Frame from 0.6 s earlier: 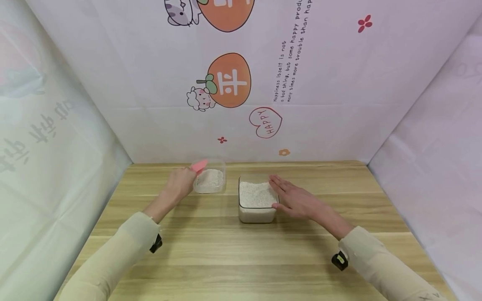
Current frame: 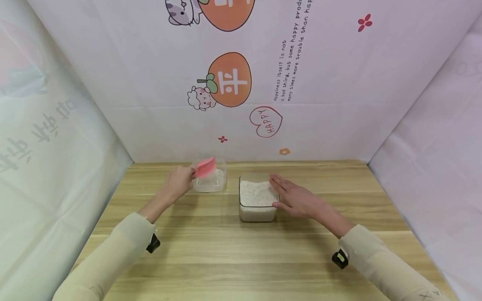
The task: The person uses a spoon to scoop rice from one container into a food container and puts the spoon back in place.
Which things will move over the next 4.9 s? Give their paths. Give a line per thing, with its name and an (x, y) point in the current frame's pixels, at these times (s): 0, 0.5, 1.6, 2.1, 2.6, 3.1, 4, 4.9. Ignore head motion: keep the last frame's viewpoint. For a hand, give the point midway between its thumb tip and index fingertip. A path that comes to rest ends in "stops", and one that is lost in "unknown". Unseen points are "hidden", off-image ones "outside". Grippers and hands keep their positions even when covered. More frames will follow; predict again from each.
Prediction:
pink plastic scoop: (205, 168) (225, 171) (259, 188) (259, 193) (258, 194) (257, 196) (254, 195) (248, 187)
left hand: (199, 178) (215, 179) (257, 189) (257, 188) (254, 187) (249, 193) (245, 198) (238, 194)

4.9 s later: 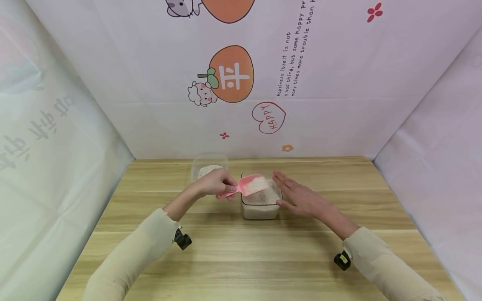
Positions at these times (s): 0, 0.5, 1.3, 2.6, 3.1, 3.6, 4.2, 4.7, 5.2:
pink plastic scoop: (250, 186) (237, 181) (210, 177) (199, 168) (202, 167) (202, 167) (198, 167) (196, 165) (198, 162)
left hand: (240, 192) (227, 190) (203, 187) (196, 177) (198, 175) (193, 174) (191, 177) (188, 178) (192, 178)

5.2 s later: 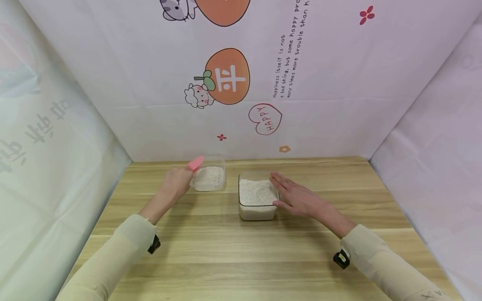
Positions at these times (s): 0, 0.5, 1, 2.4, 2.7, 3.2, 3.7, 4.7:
pink plastic scoop: (196, 164) (209, 169) (228, 169) (254, 192) (255, 193) (254, 193) (250, 193) (237, 184)
left hand: (189, 180) (204, 179) (221, 175) (253, 184) (246, 187) (240, 191) (237, 194) (227, 190)

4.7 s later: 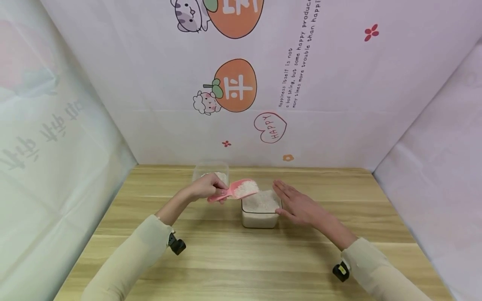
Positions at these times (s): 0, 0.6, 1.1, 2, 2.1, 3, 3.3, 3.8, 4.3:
pink plastic scoop: (241, 189) (218, 182) (197, 178) (197, 175) (197, 175) (197, 175) (197, 175) (198, 172) (200, 170)
left hand: (231, 195) (210, 189) (193, 187) stops

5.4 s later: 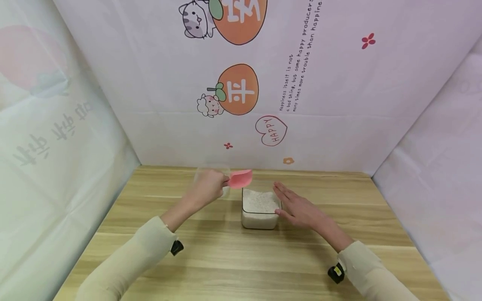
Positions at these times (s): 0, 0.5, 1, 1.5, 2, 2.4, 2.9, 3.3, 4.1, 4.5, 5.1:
pink plastic scoop: (239, 179) (255, 194) (261, 201) (262, 201) (256, 200) (251, 198) (246, 190) (242, 188) (223, 182) (210, 180) (199, 178)
left hand: (231, 185) (245, 190) (258, 195) (254, 197) (246, 198) (240, 198) (237, 195) (234, 192) (215, 189) (203, 188) (195, 185)

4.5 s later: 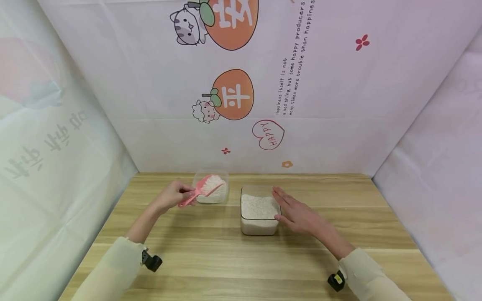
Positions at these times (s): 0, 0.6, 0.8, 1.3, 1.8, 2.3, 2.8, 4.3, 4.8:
pink plastic scoop: (207, 186) (196, 183) (199, 184) (203, 185) (206, 185) (206, 183) (208, 180) hidden (252, 205)
left hand: (200, 194) (192, 191) (194, 190) (197, 189) (198, 188) (198, 190) (198, 186) (258, 197) (252, 196)

